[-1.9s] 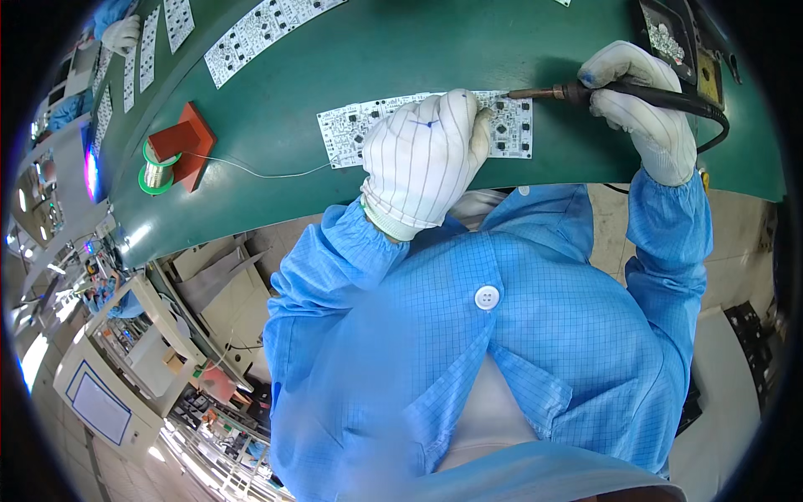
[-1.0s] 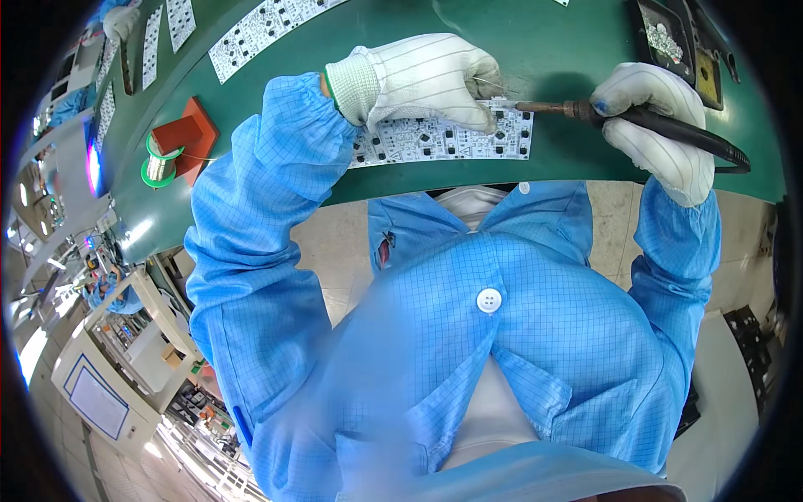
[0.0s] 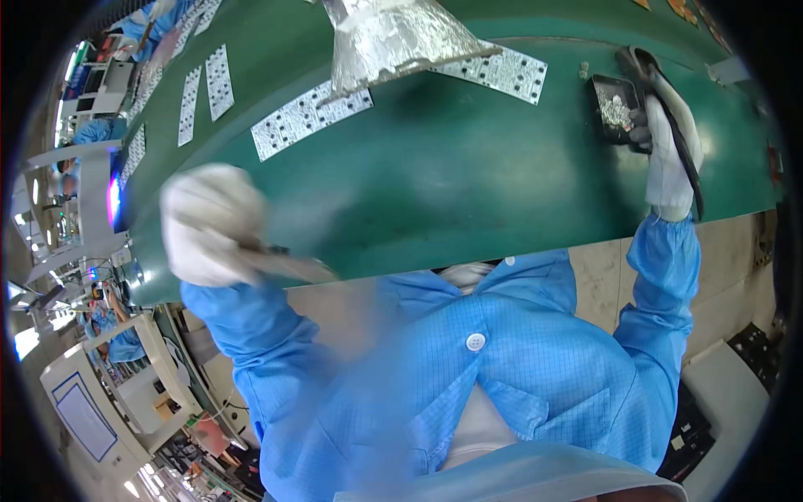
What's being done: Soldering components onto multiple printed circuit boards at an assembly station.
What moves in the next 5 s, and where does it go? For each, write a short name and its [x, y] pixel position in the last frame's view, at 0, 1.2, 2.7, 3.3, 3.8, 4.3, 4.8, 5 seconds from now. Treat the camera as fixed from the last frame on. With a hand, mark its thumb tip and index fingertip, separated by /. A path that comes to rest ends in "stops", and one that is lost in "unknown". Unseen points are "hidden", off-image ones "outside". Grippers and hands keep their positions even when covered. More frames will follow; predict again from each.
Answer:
soldering iron: [665, 113] outside hidden [716, 146] [587, 156] [499, 145] [630, 163] [603, 171]
solder wire: hidden hidden [227, 341] [297, 261] [291, 271] [286, 281] [280, 291] [285, 288]
white circuit board panel: [282, 264] [283, 38] [283, 38] [283, 38] hidden hidden hidden hidden
white circuit board panel: hidden hidden [209, 258] [445, 191] [445, 191] [444, 210] [444, 194] [446, 186]
pair of circuit board panels: hidden outside [721, 122] [698, 111] [693, 139] stops
left hand: [264, 255]/[272, 218] outside [152, 311]/[165, 302] [389, 281]/[396, 269] outside [295, 498]/[277, 491] [453, 217]/[440, 190] [448, 211]/[437, 189]
right hand: [655, 103]/[653, 83] outside [728, 127]/[732, 125] [719, 137]/[731, 140] [552, 187]/[568, 164] [500, 165]/[489, 152] [615, 157]/[631, 138] [590, 174]/[605, 159]

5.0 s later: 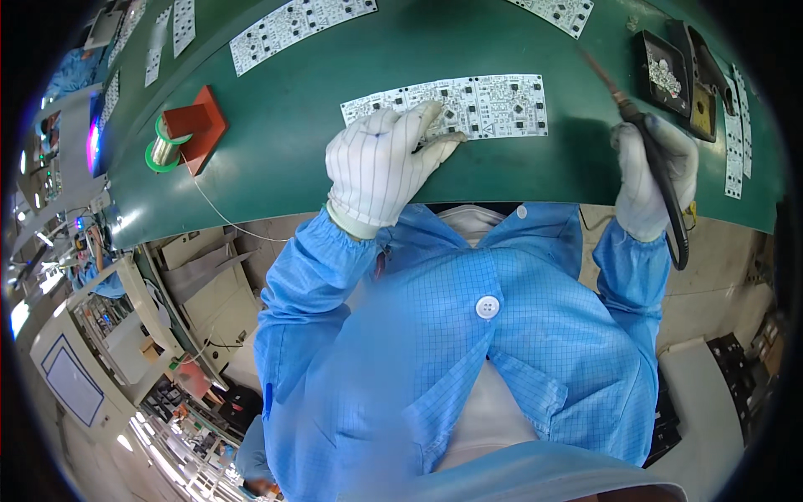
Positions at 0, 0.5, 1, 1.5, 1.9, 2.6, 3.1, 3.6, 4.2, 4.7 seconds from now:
soldering iron: [642, 132] [622, 137] [620, 139] [586, 200] [573, 200] [581, 162] [559, 152] [530, 142] [532, 143] [526, 174]
solder wire: [238, 227] [254, 198] [261, 202] [253, 217] [252, 232] [250, 224] [244, 237] [253, 240] stops
white circuit board panel: [445, 108] [450, 104] [445, 107] [442, 112] [437, 115] [423, 114] [430, 114] stops
left hand: [445, 142]/[433, 113] [463, 143]/[458, 127] [452, 158]/[451, 143] [408, 170]/[407, 162] [391, 165]/[389, 160] [416, 171]/[405, 169] [411, 164]/[402, 158] [414, 166]/[404, 158] stops
right hand: [626, 131]/[647, 119] [612, 141]/[628, 127] [612, 145]/[629, 129] [571, 207]/[587, 189] [561, 202]/[575, 187] [575, 169]/[587, 158] [550, 169]/[556, 144] [525, 162]/[524, 138] [527, 163]/[529, 137] [517, 199]/[518, 170]

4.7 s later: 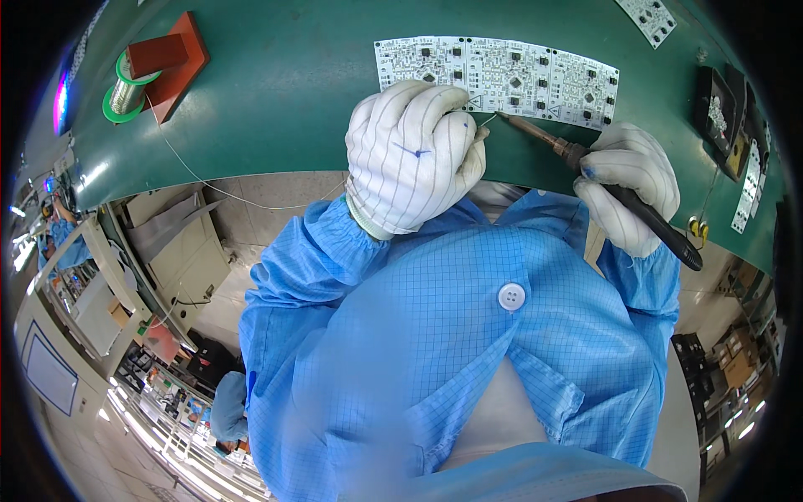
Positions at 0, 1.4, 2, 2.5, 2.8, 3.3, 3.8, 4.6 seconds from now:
soldering iron: [596, 173] [592, 189] [653, 170] [727, 175] [671, 154] [626, 163] [569, 191] [639, 187]
solder wire: [251, 203] [246, 201] [249, 199] [249, 187] [234, 188] [234, 199] [242, 201] [214, 196]
white circuit board panel: [499, 75] [500, 77] [516, 79] [558, 98] stops
left hand: [466, 133]/[461, 121] [466, 131]/[459, 122] [483, 136]/[479, 127] [497, 132]/[499, 114] [444, 110]/[443, 100] [424, 128]/[422, 122] [445, 136]/[443, 132] [418, 122]/[419, 113]
right hand: [579, 195]/[589, 167] [572, 197]/[588, 177] [637, 172]/[660, 159] [718, 181]/[729, 182] [664, 161]/[680, 150] [618, 175]/[637, 160] [556, 192]/[573, 175] [628, 180]/[648, 158]

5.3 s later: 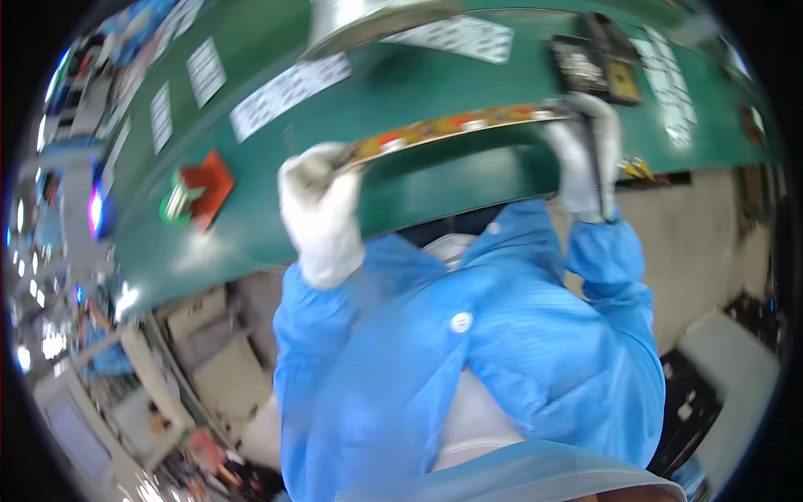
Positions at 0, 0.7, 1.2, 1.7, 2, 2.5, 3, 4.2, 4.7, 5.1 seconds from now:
soldering iron: [590, 138] [588, 121] [591, 128] [562, 35] outside outside [684, 135] [547, 123] [546, 125] [546, 133]
solder wire: [247, 260] [241, 258] [215, 243] [271, 202] [296, 149] [195, 174] [223, 270] [274, 252] stops
white circuit board panel: [452, 127] [446, 135] [395, 190] [224, 52] [263, 7] stops
white circuit board panel: hidden hidden hidden outside outside outside [591, 99] [392, 146] stops
left hand: [352, 173]/[326, 166] [351, 185]/[311, 188] [301, 211]/[286, 197] [195, 87]/[184, 87] [245, 44]/[232, 32] [213, 175]/[233, 171] [339, 197]/[331, 184] [432, 183]/[419, 176] [431, 190]/[425, 173] [417, 198]/[411, 187]
right hand: [552, 124]/[572, 100] [557, 128]/[578, 102] [561, 121]/[576, 100] [543, 15]/[543, 3] outside outside [668, 123]/[667, 113] [547, 129]/[547, 113] stops

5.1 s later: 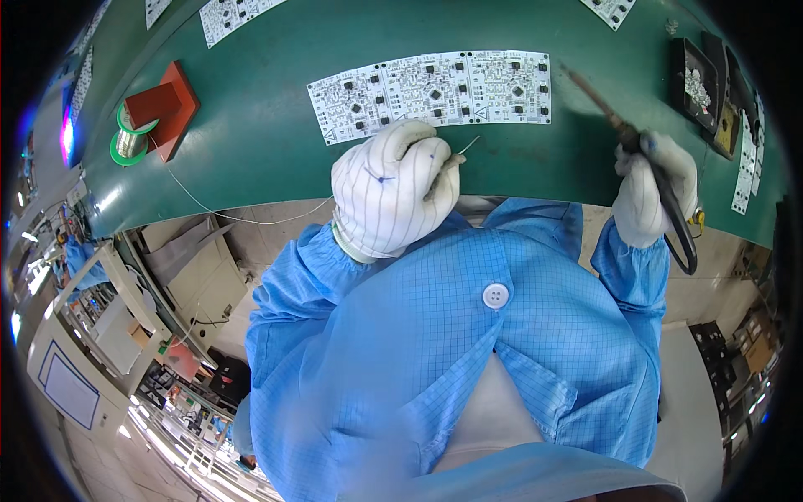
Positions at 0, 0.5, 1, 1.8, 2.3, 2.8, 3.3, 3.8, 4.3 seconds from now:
soldering iron: [640, 151] [590, 189] [606, 183] [615, 170] [637, 155] [637, 129] [659, 129] stops
solder wire: [238, 220] [223, 234] [229, 235] [219, 237] [219, 240] [206, 228] [196, 233] stops
white circuit board panel: [430, 90] [427, 93] [443, 93] [490, 104] [490, 104] [491, 106] [480, 100] [483, 111] [485, 134]
left hand: [445, 158]/[441, 148] [356, 143]/[352, 139] [377, 142]/[372, 134] [363, 136]/[355, 132] [358, 139]/[349, 137] [381, 126]/[360, 120] [353, 137]/[318, 132] [347, 158]/[300, 161] [344, 134]/[339, 147]
right hand: [637, 150]/[647, 134] [584, 200]/[594, 182] [597, 197]/[609, 176] [615, 181]/[629, 167] [644, 170]/[657, 155] [616, 117]/[621, 95] [622, 127]/[649, 111] [619, 126]/[649, 109] [631, 130]/[657, 115]

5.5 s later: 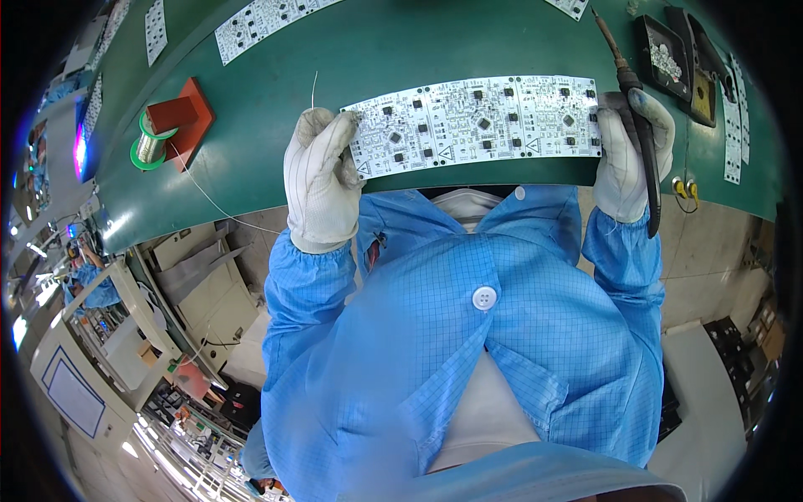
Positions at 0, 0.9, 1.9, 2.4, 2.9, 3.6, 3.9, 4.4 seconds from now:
soldering iron: [636, 107] [638, 105] outside hidden hidden [623, 102] [679, 119] [641, 114]
solder wire: [220, 210] [225, 214] [179, 223] [162, 226] [201, 246] [236, 220] [244, 211] [250, 211]
white circuit board panel: [472, 120] [471, 117] outside outside outside hidden hidden hidden
white circuit board panel: hidden hidden hidden hidden outside [434, 98] stops
left hand: [346, 117]/[346, 128] [350, 130]/[359, 122] outside [207, 114]/[218, 115] [365, 157]/[340, 153] [443, 144]/[432, 137] [451, 146]/[448, 134] [454, 154]/[453, 143]

